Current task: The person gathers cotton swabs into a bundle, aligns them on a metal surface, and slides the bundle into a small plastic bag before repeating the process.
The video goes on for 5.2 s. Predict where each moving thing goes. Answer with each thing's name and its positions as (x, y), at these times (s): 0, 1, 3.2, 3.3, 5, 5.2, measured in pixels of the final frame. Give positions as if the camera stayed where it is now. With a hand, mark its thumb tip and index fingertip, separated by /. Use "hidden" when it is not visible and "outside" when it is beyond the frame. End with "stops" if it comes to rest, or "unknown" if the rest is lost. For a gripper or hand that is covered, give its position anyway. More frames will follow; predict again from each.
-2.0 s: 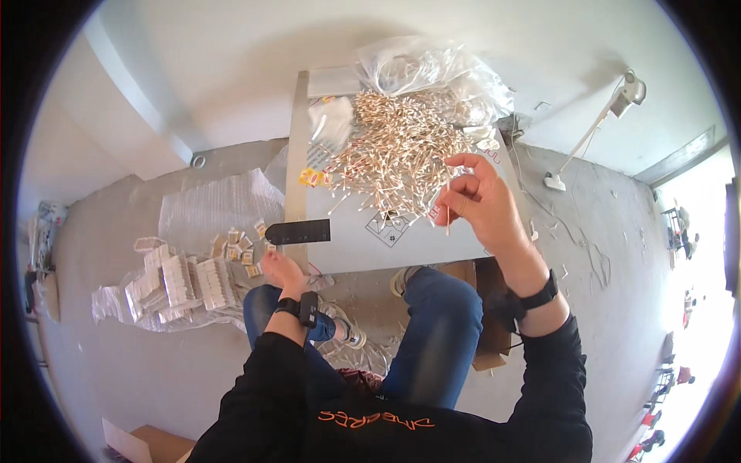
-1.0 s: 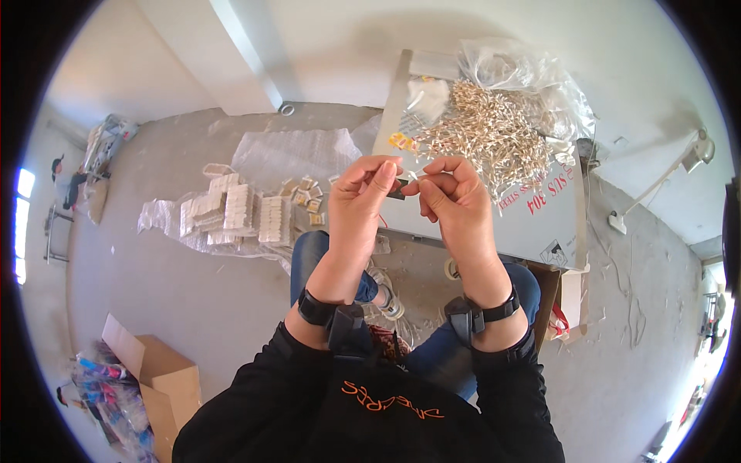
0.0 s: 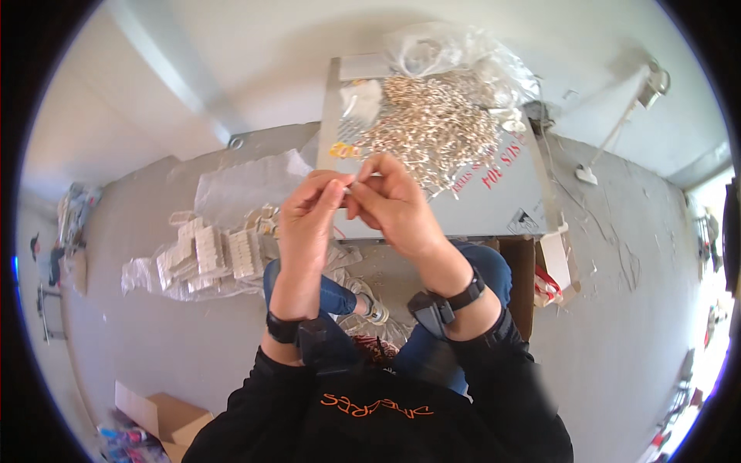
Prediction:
wooden cotton swab: (348, 189) (331, 192) (327, 197) (324, 200) hidden hidden
left hand: (334, 184)/(346, 180) (313, 186)/(325, 188) (321, 204)/(327, 200) (319, 210)/(327, 205) (311, 217)/(304, 205) (322, 212)/(315, 185)
right hand: (353, 185)/(361, 177) (342, 192)/(341, 204) (350, 202)/(352, 183) (345, 207)/(345, 190) (317, 216)/(317, 210) (314, 221)/(315, 217)

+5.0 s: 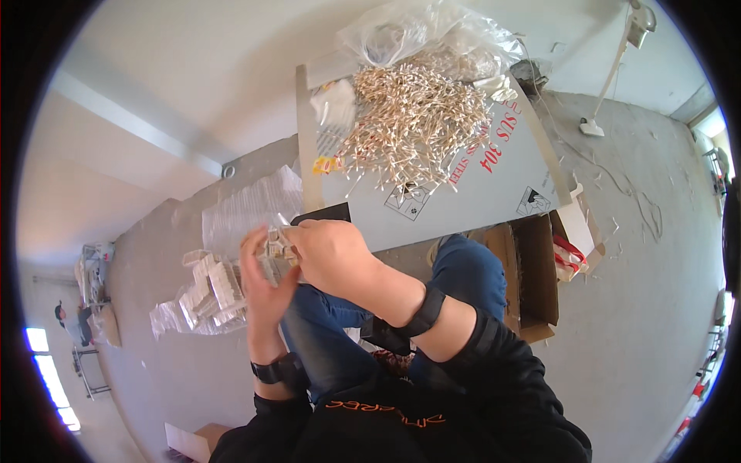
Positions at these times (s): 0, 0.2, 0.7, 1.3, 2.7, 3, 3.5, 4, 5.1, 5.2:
small clear plastic bag: (277, 245) (285, 251) (308, 253) hidden hidden hidden (303, 223) stops
left hand: (294, 258)/(284, 247) (305, 249)/(288, 226) (327, 252)/(313, 233) (300, 237)/(295, 223) (313, 233)/(320, 204) (320, 233)/(321, 207) (357, 215)/(342, 202) (355, 219)/(342, 205) stops
right hand: (298, 257)/(297, 250) (297, 262)/(297, 257) (330, 266)/(327, 260) (339, 219)/(336, 216) (322, 253)/(325, 253) (321, 263)/(318, 258) (337, 277)/(332, 268) (459, 172)/(458, 168) (465, 117)/(462, 114) (455, 117)/(454, 114)

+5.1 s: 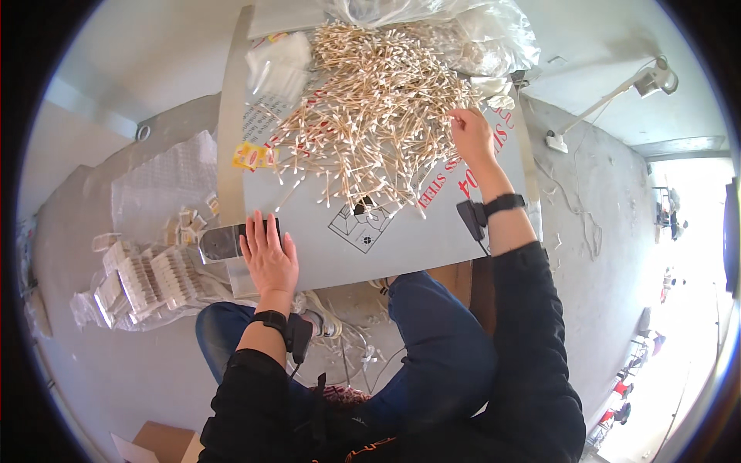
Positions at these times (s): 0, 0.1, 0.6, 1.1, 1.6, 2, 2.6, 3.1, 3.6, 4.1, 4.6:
wooden cotton swab: hidden hidden hidden (485, 128) (508, 275) hidden hidden hidden hidden hidden hidden
wooden cotton swab: hidden hidden hidden hidden hidden hidden (435, 110) (522, 232) hidden hidden hidden
wooden cotton swab: hidden hidden hidden hidden hidden hidden hidden hidden hidden (410, 116) (503, 268)
right hand: (454, 120)/(451, 114) (439, 115)/(438, 110) (439, 118)/(434, 112) (487, 124)/(487, 125) (516, 278)/(518, 279) (484, 175)/(486, 171) (437, 113)/(432, 109) (522, 230)/(518, 229) (479, 187)/(480, 185) (413, 121)/(413, 118) (509, 262)/(508, 262)

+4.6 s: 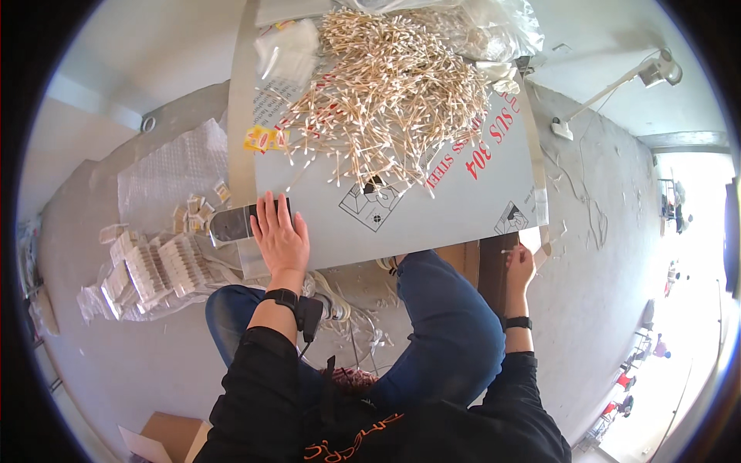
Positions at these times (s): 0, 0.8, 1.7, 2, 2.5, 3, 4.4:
wooden cotton swab: hidden hidden hidden hidden (406, 98) (405, 118) (524, 243)
right hand: (515, 245)/(514, 245) (418, 122)/(419, 121) (401, 135)/(400, 130) (385, 125)/(389, 118) (408, 102)/(409, 98) (405, 121)/(411, 99) (527, 238)/(530, 236)

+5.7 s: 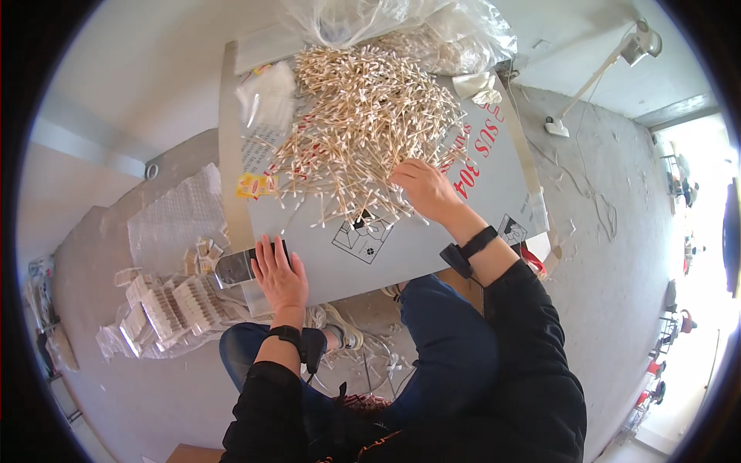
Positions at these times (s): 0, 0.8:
right hand: (410, 183)/(395, 175) (370, 183)/(365, 168)

